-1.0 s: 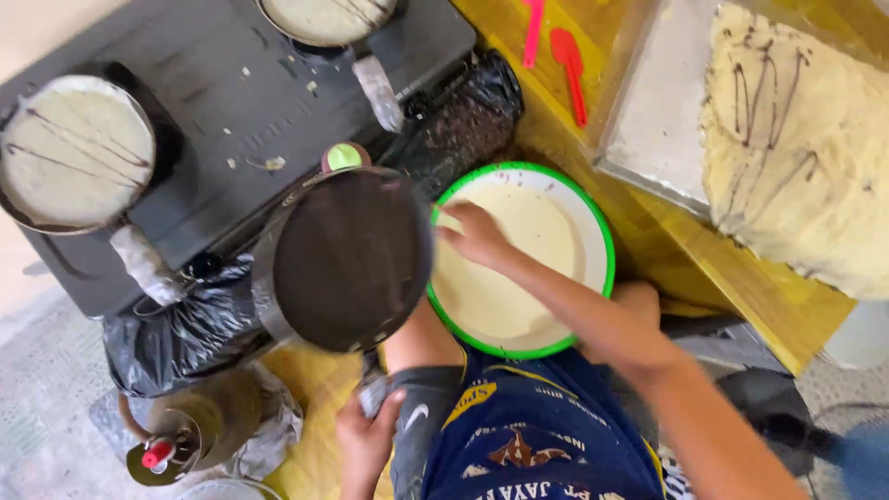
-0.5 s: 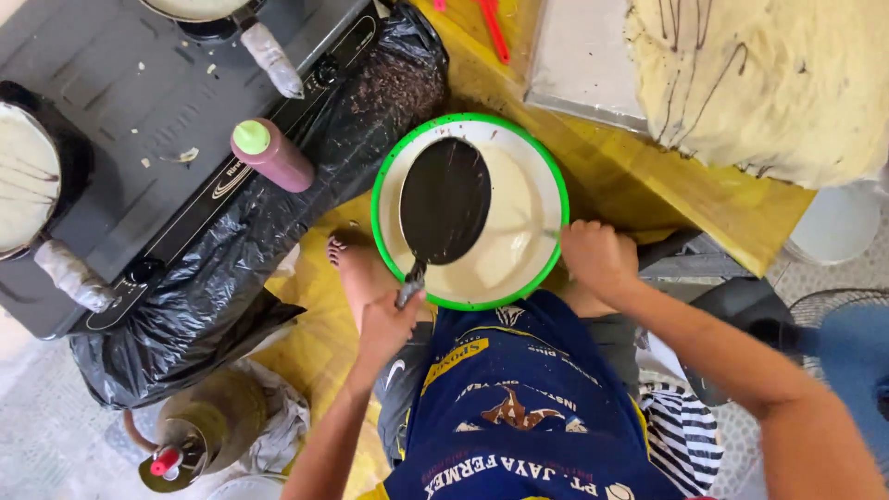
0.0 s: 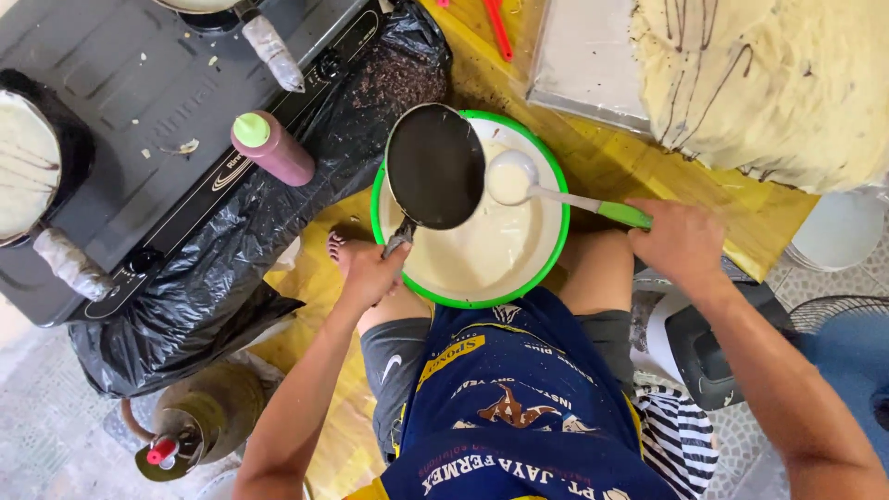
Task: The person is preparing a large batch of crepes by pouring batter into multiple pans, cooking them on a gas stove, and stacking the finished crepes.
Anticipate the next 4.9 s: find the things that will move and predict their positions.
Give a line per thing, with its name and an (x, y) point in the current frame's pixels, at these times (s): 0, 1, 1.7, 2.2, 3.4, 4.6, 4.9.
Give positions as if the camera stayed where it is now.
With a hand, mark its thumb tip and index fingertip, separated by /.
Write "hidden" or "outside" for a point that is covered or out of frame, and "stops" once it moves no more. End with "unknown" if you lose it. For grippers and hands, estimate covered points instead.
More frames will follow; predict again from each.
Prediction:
black frying pan with wrapped handle: (435, 167) (414, 131) (483, 175) (504, 173) (446, 194) outside outside
ladle with green handle: (558, 196) (495, 140) (519, 155) (541, 146) (536, 277) (539, 284) (539, 284)
black frying pan with wrapped handle: (19, 167) (19, 167) (19, 167) (19, 167) (19, 167) (87, 26) (415, 80)
crepe with chocolate drizzle: (19, 165) (19, 165) (19, 165) (19, 165) (19, 165) (24, 33) (391, 78)
left hand: (405, 239)/(389, 265) (445, 248)/(448, 263) (450, 258)/(436, 276) (455, 264)/(446, 283) (401, 284)/(388, 284) (67, 253)/(111, 265) (64, 229)/(113, 239)
right hand: (645, 231)/(632, 206) (595, 202)/(571, 169) (585, 221)/(587, 183) (606, 216)/(614, 182) (534, 302)/(541, 274) (106, 164)/(66, 167) (473, 215)/(434, 195)

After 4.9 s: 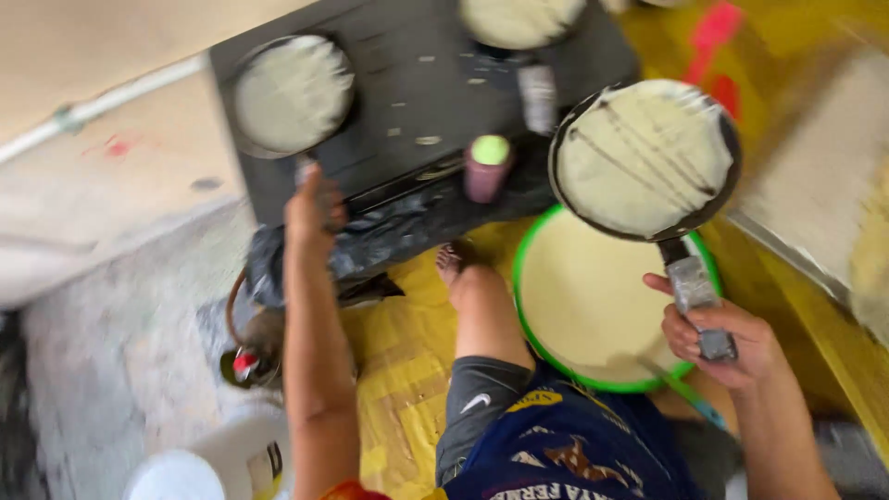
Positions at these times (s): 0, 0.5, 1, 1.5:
black frying pan with wrapped handle: (292, 94) (313, 155) (313, 155) hidden
black frying pan with wrapped handle: (643, 160) outside outside (839, 98)
crepe with chocolate drizzle: (643, 157) outside outside outside
left hand: (307, 167)/(327, 186) (329, 238)/(361, 266) (406, 311)/(407, 343) (615, 334)/(601, 301)
right hand: (692, 317)/(646, 277) outside outside outside

